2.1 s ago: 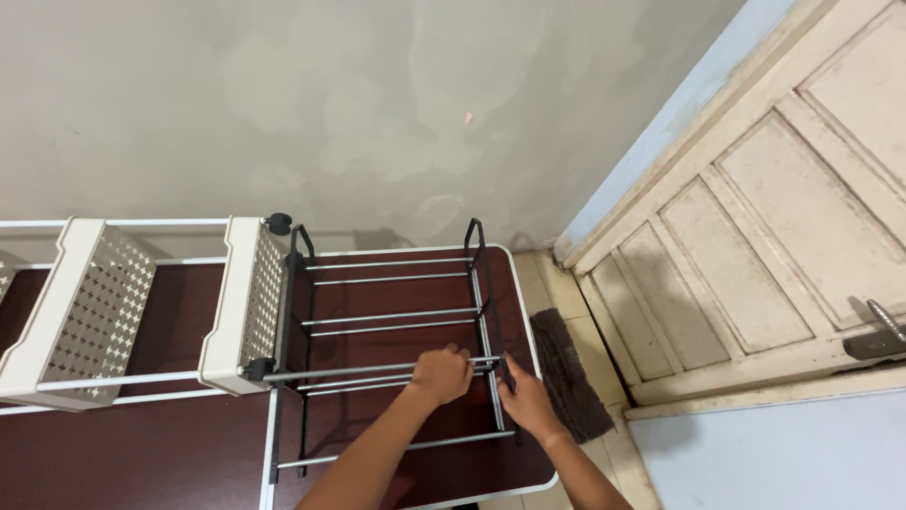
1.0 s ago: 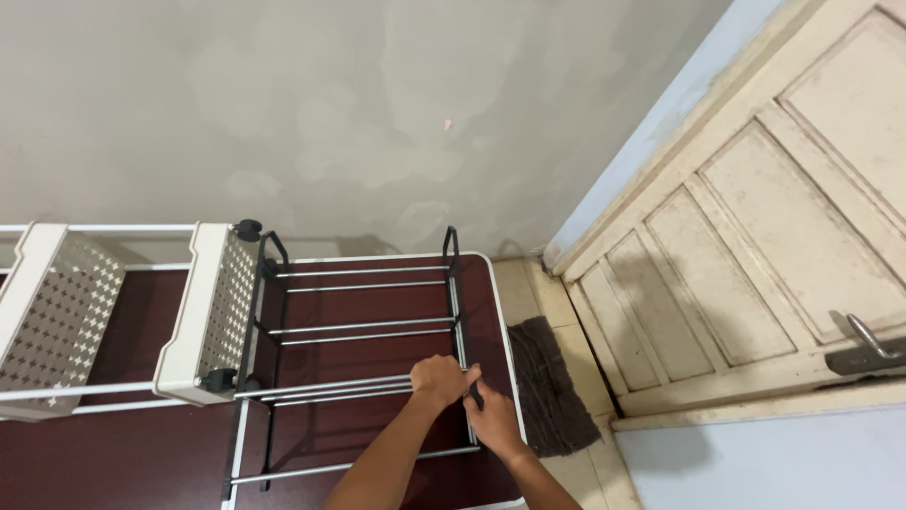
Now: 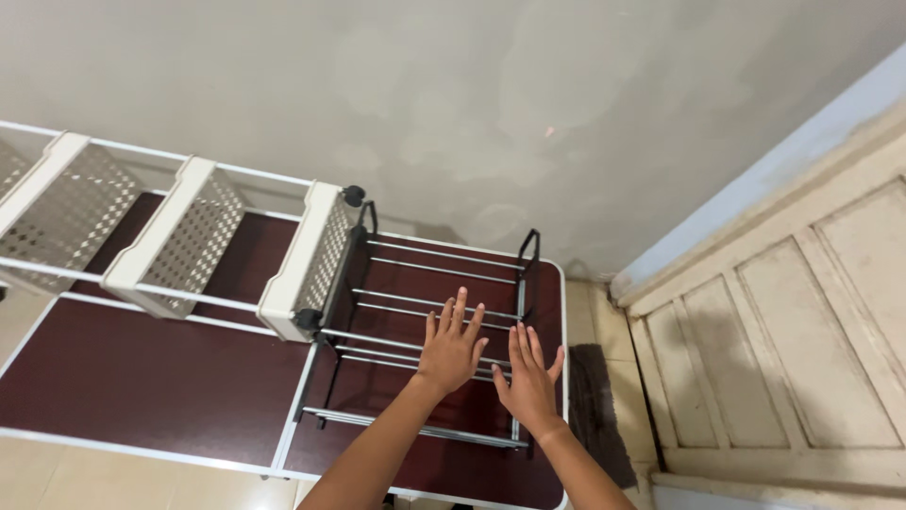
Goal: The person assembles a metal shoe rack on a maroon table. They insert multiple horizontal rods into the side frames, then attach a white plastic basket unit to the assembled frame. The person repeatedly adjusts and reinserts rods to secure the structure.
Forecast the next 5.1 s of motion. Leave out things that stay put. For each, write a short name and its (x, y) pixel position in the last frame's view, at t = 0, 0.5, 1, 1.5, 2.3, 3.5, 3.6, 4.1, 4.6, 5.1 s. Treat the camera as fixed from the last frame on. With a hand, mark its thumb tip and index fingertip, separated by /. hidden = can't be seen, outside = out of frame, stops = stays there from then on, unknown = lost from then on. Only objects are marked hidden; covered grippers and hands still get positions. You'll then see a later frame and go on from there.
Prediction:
left hand: (484, 340)/(479, 305) (418, 344)/(410, 305) (361, 361)/(343, 316) (329, 364)/(297, 319) (327, 339)/(322, 345) (330, 355)/(325, 348) (326, 355)/(325, 337) (329, 353)/(318, 327) (370, 366)/(367, 326) (431, 377)/(427, 340)
right hand: (496, 368)/(514, 328) (447, 367)/(459, 326) (399, 371)/(402, 332) (359, 361)/(356, 327) (355, 338)/(341, 324) (344, 343)/(340, 339) (344, 344)/(343, 339) (371, 342)/(377, 315) (458, 355)/(469, 328) (532, 374)/(541, 351)

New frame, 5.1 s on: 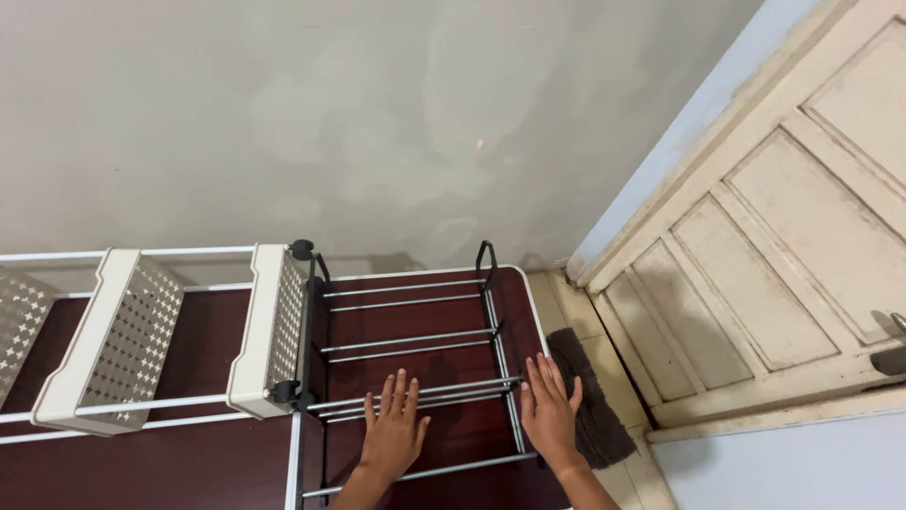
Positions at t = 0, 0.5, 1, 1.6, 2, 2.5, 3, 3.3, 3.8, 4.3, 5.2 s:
silver metal rod: (505, 368) (505, 368) (510, 369) (518, 354) (537, 341) (527, 306) (463, 346) (445, 342) (425, 335) (402, 337) (403, 328)
left hand: (427, 419)/(413, 381) (476, 400)/(457, 363) (530, 388)/(510, 345) (537, 386)/(518, 350) (539, 392)/(520, 356) (539, 401)/(521, 363) (511, 387)/(519, 342) (482, 352)/(495, 307) (462, 343)/(473, 304) (458, 342)/(473, 305) (465, 338)/(473, 299)
right hand: (525, 387)/(528, 361) (536, 392)/(537, 374) (525, 416)/(525, 400) (530, 419)/(539, 410) (562, 394)/(567, 385) (582, 362)/(580, 347) (551, 360)/(541, 347) (534, 352)/(525, 339) (528, 344)/(524, 315) (501, 344)/(520, 309) (516, 351)/(521, 326)

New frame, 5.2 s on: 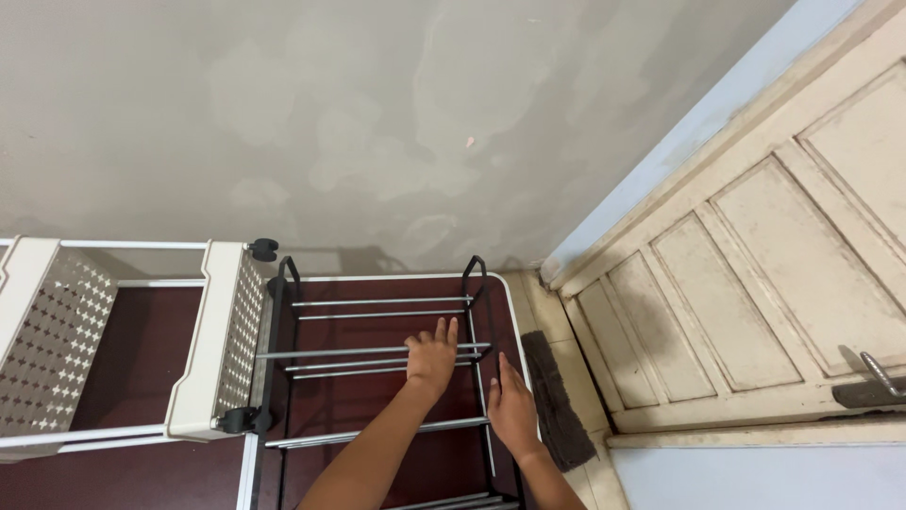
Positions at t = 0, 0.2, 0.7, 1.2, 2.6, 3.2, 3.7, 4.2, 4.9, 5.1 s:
silver metal rod: (374, 350) (378, 345) (387, 344) (401, 340) (367, 359) (367, 359) (367, 359) (367, 359) (364, 352) (366, 350)
left hand: (440, 359)/(452, 318) (445, 356)/(457, 319) (504, 341)/(469, 356) (512, 341)/(479, 353) (445, 357)/(441, 316) (390, 352)/(383, 309) (344, 356)/(331, 309) (301, 362)/(283, 315) (278, 360)/(272, 362) (274, 357)/(270, 360)
right hand: (495, 380)/(502, 353) (497, 380)/(504, 352) (500, 380)/(508, 353) (503, 378)/(511, 354) (453, 377)/(471, 336) (416, 370)/(425, 331) (380, 368)/(383, 330) (337, 362)/(335, 326) (316, 355)/(291, 341) (316, 355)/(292, 344)

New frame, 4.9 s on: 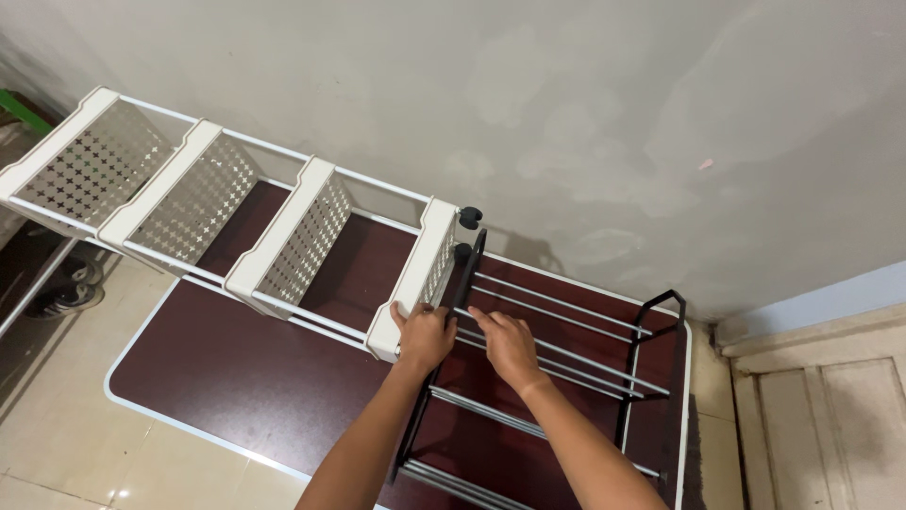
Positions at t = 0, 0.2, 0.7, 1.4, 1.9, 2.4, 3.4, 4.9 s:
left hand: (452, 320)/(445, 319) (449, 317)/(443, 318) (449, 318)/(444, 323) (453, 325)/(448, 317) (452, 325)/(447, 321) (455, 324)/(449, 315) (463, 332)/(456, 296) (640, 395)/(643, 355)
right hand: (487, 330)/(471, 309) (487, 330)/(469, 312) (485, 333)/(469, 315) (479, 325)/(470, 312) (470, 323)/(467, 317) (469, 322)/(468, 317) (550, 364)/(558, 334) (682, 411)/(694, 383)

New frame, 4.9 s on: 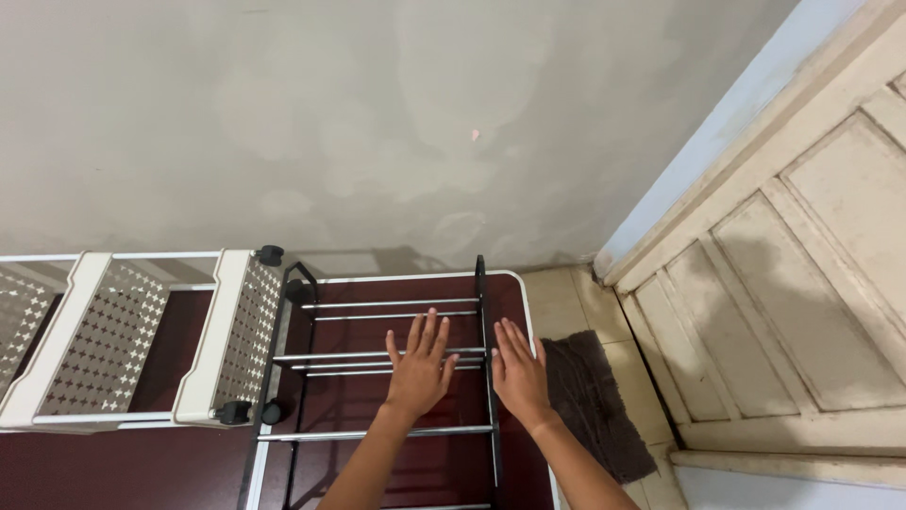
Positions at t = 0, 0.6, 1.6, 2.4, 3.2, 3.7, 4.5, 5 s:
silver metal rod: (491, 404) (495, 407) (506, 388) (540, 338) (453, 331) (399, 318) (359, 322) (358, 312)
left hand: (454, 355)/(444, 318) (497, 374)/(492, 337) (499, 375)/(494, 339) (509, 377)/(514, 330) (451, 334)/(464, 301) (425, 330)/(438, 293) (441, 334)/(451, 309) (435, 318)/(441, 286)
right hand: (496, 353)/(498, 324) (498, 391)/(501, 387) (503, 403)/(513, 389) (551, 353)/(552, 335) (494, 343)/(488, 314) (497, 335)/(504, 299) (467, 329)/(463, 291) (456, 318)/(465, 282)

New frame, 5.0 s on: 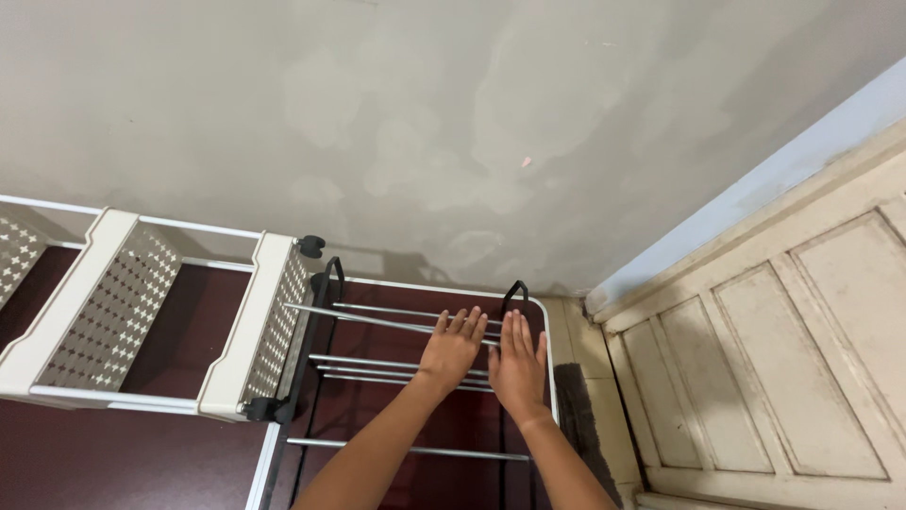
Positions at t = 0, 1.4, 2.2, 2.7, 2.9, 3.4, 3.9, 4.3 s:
silver metal rod: (392, 324) (410, 299) (415, 299) (419, 292) (418, 294) (423, 292) (416, 287) (416, 287)
left hand: (470, 344)/(482, 313) (472, 310)/(483, 279) (523, 303)/(494, 308) (531, 301)/(500, 314) (528, 302)/(502, 316) (530, 301)/(503, 299) (486, 313)/(485, 277) (456, 311)/(457, 274)
right hand: (493, 348)/(510, 314) (514, 326)/(528, 304) (518, 324)/(528, 306) (520, 324)/(529, 314) (520, 324)/(529, 315) (518, 324)/(530, 308) (513, 322)/(525, 293) (497, 321)/(508, 290)

